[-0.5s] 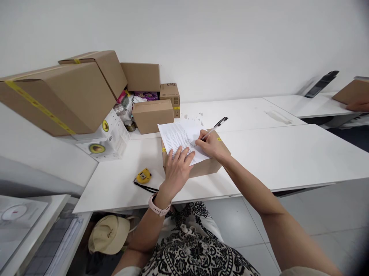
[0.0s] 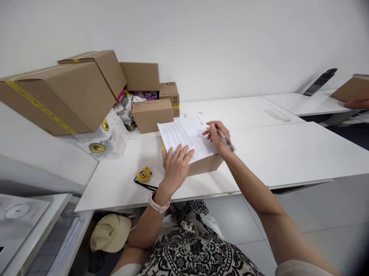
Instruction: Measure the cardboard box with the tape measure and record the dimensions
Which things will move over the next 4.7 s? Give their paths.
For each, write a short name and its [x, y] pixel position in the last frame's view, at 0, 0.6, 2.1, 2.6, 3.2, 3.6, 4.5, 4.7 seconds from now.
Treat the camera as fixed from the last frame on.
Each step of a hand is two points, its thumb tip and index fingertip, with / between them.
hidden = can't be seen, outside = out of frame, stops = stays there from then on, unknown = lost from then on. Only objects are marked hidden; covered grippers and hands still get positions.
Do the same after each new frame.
cardboard box with yellow tape: [195, 156] [195, 156] [194, 153] [187, 155] stops
yellow tape measure: [144, 175] [144, 175] [144, 175] [144, 175] [145, 174] [176, 199] [152, 151] [151, 148]
printed paper sheet: [184, 138] hidden [243, 161] stops
pen with black cap: [223, 137] hidden [229, 166] stops
left hand: [189, 160]/[194, 151] [192, 177]/[198, 165] [165, 172]/[163, 160] [152, 162]/[150, 155] [151, 174]/[147, 169] [177, 202]/[178, 192] [151, 141]/[150, 144] [150, 140]/[149, 142]

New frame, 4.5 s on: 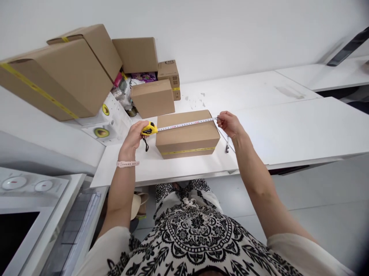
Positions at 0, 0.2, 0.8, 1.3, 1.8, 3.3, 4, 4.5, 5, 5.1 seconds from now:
yellow tape measure: [149, 130] [148, 128] [142, 128] [142, 128] [142, 128] [182, 151] [186, 158] [191, 175] [204, 176] [204, 174]
left hand: [149, 123]/[149, 126] [149, 122]/[149, 124] [145, 123]/[145, 126] [146, 124]/[148, 128] [148, 124]/[145, 128] [187, 138]/[192, 137] [193, 146]/[194, 140] [195, 161]/[196, 153] [207, 161]/[203, 152] [206, 159]/[204, 151]
right hand: [218, 117]/[223, 116] [216, 121]/[220, 120] [209, 122]/[212, 123] [209, 122]/[212, 124] [209, 123]/[213, 125] [182, 113]/[188, 117] [183, 139]/[185, 138] [188, 104]/[192, 103] [189, 110]/[192, 110] [189, 112]/[191, 110]

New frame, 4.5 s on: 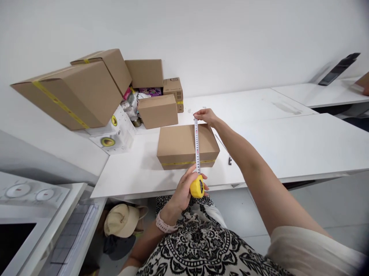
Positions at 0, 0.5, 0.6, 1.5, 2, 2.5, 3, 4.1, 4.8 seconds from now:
yellow tape measure: [198, 187] [211, 191] [210, 189] [200, 179] [197, 172] [193, 176] [159, 178] [198, 183] [200, 182]
left hand: [200, 173]/[201, 164] [212, 173]/[208, 164] [211, 171]/[208, 163] [202, 161]/[201, 158] [199, 157]/[198, 159] [191, 159]/[190, 162] [158, 165]/[155, 169] [201, 163]/[196, 165] [201, 162]/[197, 159]
right hand: [192, 117]/[196, 117] [194, 124]/[196, 123] [193, 125]/[196, 123] [191, 126]/[194, 125] [190, 127]/[193, 126] [198, 114]/[197, 115] [218, 159]/[213, 153] [193, 125]/[186, 127] [192, 130]/[186, 129]

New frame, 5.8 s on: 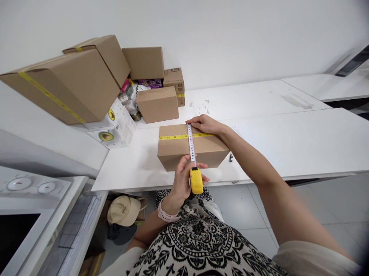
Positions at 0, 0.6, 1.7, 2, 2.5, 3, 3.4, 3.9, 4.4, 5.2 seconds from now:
yellow tape measure: [196, 181] [189, 208] [148, 163] [150, 157] [152, 155] [154, 153] stops
printed paper sheet: [249, 145] [249, 145] [249, 145] [249, 145] [246, 144] [247, 140] [225, 122] [191, 140] [192, 137] [188, 131]
pen with black cap: [231, 156] [231, 156] [231, 156] [233, 145] [230, 144] [242, 139] [225, 117] [177, 136] [213, 114] [211, 118]
left hand: [198, 161]/[195, 157] [200, 208]/[201, 193] [151, 162]/[149, 158] [152, 156]/[152, 154] [159, 145]/[160, 146] unknown
right hand: [191, 125]/[185, 124] [239, 171]/[241, 165] [234, 152]/[231, 146] [237, 152]/[237, 152] [235, 153]/[233, 151] [244, 145]/[244, 146] [227, 129]/[227, 134] [184, 142]/[181, 144] [201, 114]/[199, 109] [187, 114]/[192, 118]

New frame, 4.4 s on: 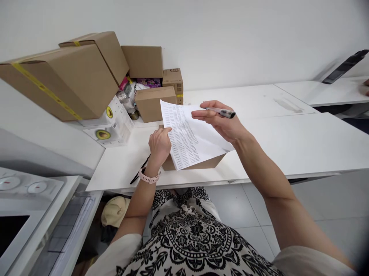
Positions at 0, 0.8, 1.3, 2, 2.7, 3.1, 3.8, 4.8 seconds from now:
printed paper sheet: [193, 136] [189, 129] [185, 127] stops
pen with black cap: [217, 112] [215, 115] [213, 108] [212, 110] [206, 112] [205, 111] [204, 110] [208, 110]
left hand: [165, 134]/[172, 130] [190, 150]/[190, 137] [196, 151]/[191, 138] stops
right hand: [204, 112]/[201, 108] [189, 113]/[193, 117] [191, 124]/[196, 128] [192, 129]/[200, 132] [193, 133]/[201, 135] stops

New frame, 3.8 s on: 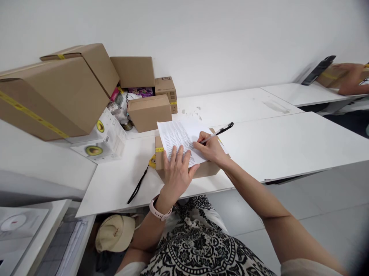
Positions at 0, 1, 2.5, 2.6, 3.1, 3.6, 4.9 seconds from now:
pen with black cap: [214, 134] [215, 133] [216, 133] [216, 133] [214, 132] [229, 135] hidden
left hand: [197, 163]/[190, 151] [198, 163]/[190, 151] [197, 164]/[190, 151] [198, 164]/[191, 151] [198, 164]/[190, 151] [197, 163]/[191, 151] [147, 173]/[144, 166]
right hand: [193, 144]/[202, 145] [195, 144]/[202, 144] [197, 143]/[203, 143] [197, 143]/[203, 144] [197, 143]/[203, 143] [203, 133]/[207, 137] unknown

